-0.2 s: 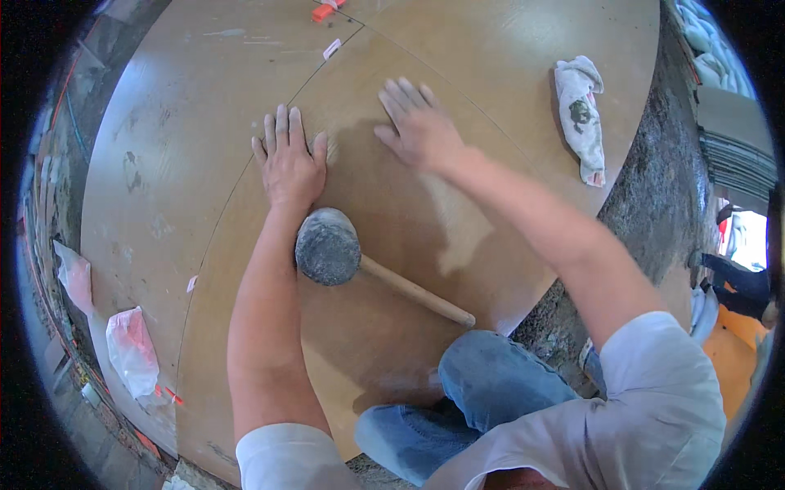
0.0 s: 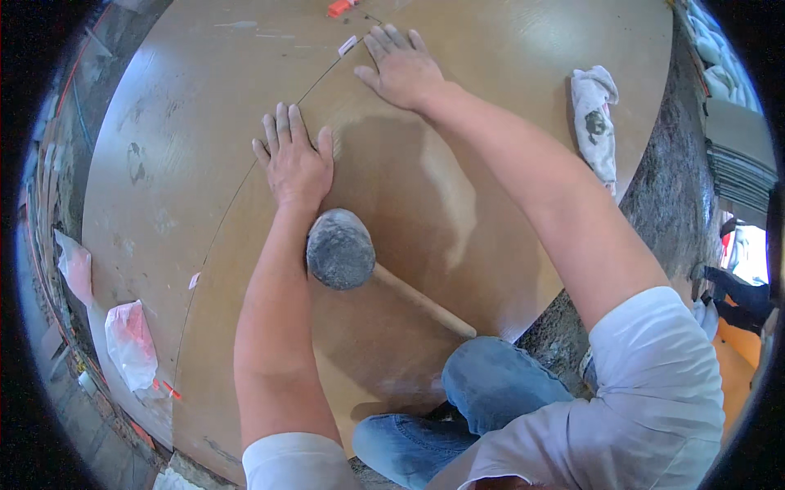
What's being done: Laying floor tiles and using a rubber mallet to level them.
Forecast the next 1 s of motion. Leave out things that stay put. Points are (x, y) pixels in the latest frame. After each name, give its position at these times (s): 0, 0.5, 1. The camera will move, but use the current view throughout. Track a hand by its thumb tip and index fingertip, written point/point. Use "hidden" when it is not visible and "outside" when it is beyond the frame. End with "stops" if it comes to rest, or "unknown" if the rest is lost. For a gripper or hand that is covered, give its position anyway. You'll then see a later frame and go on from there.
rubber mallet with wooden handle: (352, 256) (352, 256) (395, 153)
right hand: (361, 71)/(372, 34) (387, 247)/(391, 251) (411, 199)/(424, 226)

